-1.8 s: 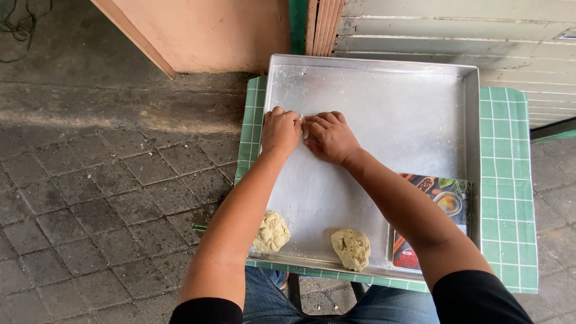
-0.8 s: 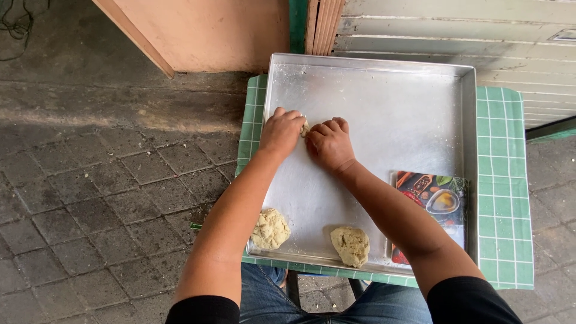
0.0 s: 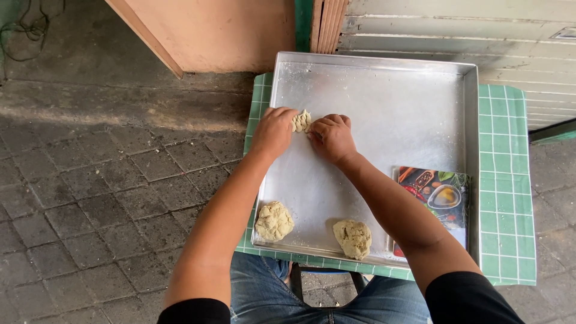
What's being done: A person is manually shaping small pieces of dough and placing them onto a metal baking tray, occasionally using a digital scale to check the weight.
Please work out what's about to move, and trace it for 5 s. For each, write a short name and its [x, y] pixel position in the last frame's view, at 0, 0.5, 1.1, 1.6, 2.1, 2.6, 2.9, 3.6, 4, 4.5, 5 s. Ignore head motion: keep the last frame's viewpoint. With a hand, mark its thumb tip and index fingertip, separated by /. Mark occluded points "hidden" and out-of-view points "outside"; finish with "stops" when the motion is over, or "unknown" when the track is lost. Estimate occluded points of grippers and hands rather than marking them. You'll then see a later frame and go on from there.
small pale dough piece: hidden hidden hidden hidden hidden hidden hidden [379, 229] [377, 226] [366, 230] [367, 235]
large lump of dough: [353, 238] [353, 238] [360, 231] [356, 217] [358, 231] [356, 230] [355, 231] [355, 235] [356, 234] [358, 244] [358, 244]
left hand: [289, 123]/[298, 114] [343, 261]/[345, 236] [366, 251]/[361, 216] [358, 227]/[355, 215] [363, 240]/[360, 227] [358, 233]/[358, 225] [357, 233]/[358, 224] [361, 240]/[360, 227] [361, 244]/[361, 225] [364, 239]/[363, 227] [359, 235]/[358, 230]
right hand: [312, 136]/[313, 133] [391, 230]/[387, 216] [367, 237]/[364, 215] [360, 220]/[363, 213] [369, 232]/[363, 224] [363, 229]/[364, 219] [365, 231]/[365, 225] [379, 234]/[378, 224] [382, 227]/[377, 219] [368, 231]/[367, 227] [366, 239]/[362, 236]

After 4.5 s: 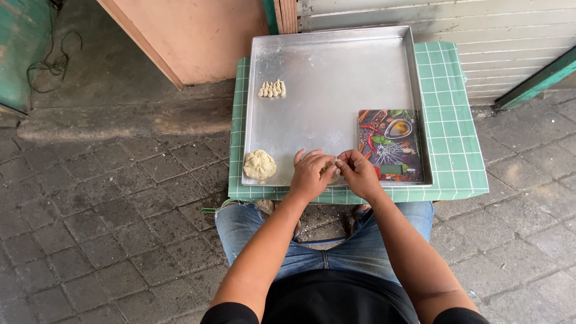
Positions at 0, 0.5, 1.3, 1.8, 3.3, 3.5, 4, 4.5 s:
small pale dough piece: [337, 161] [337, 164] [334, 165] [337, 168] [418, 173] [416, 171] [356, 162] [353, 167]
right hand: [338, 162]/[338, 160] [335, 165]/[332, 164] [333, 168]/[334, 164] [337, 170]/[339, 167] [416, 172]/[421, 169] [416, 170]/[421, 167] [353, 168]/[354, 166] [347, 166]/[351, 165]

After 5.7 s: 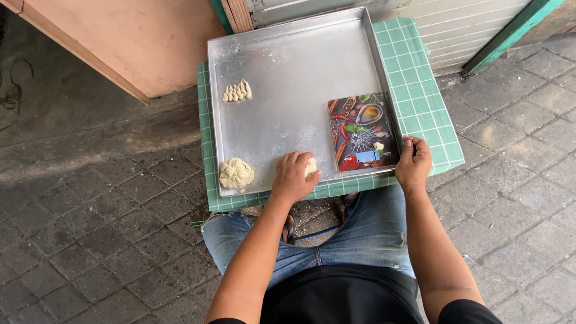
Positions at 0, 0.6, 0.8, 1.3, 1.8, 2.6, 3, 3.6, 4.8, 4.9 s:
small pale dough piece: [379, 146] [379, 146] [379, 146] [379, 146] [379, 146] [379, 146] [377, 135] [357, 129] stops
left hand: [317, 175]/[312, 156] [313, 168]/[309, 154] [307, 164]/[305, 161] [314, 170]/[310, 155] [310, 168]/[309, 158] [310, 166]/[308, 160] [311, 166]/[308, 160] [311, 167]/[308, 159] [310, 160]/[310, 158] [310, 161]/[310, 157]
right hand: [410, 141]/[405, 141] [408, 141]/[405, 141] [408, 141]/[405, 141] [366, 148]/[364, 143] [315, 164]/[316, 162] [389, 146]/[388, 141] [381, 136]/[382, 136] [395, 124]/[398, 125] [367, 127]/[368, 124] [360, 133]/[361, 124]

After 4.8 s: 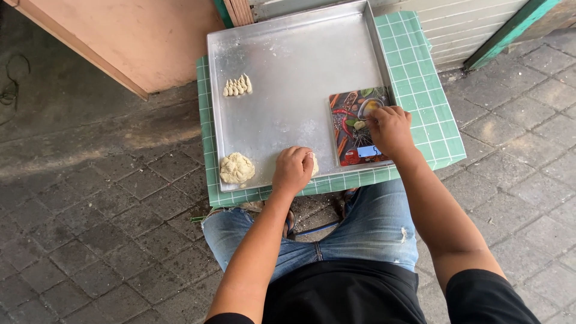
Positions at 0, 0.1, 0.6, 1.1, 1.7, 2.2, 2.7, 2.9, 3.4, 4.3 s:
small pale dough piece: [359, 124] [360, 125] [386, 123] [415, 122] [380, 126] stops
right hand: [368, 122]/[369, 118] [361, 128]/[362, 118] [404, 112]/[399, 108] [406, 118]/[412, 108] [394, 119]/[388, 115] [407, 115]/[398, 117] [407, 116]/[398, 118] [406, 116]/[398, 118] [406, 116]/[398, 119] [379, 129]/[385, 120]

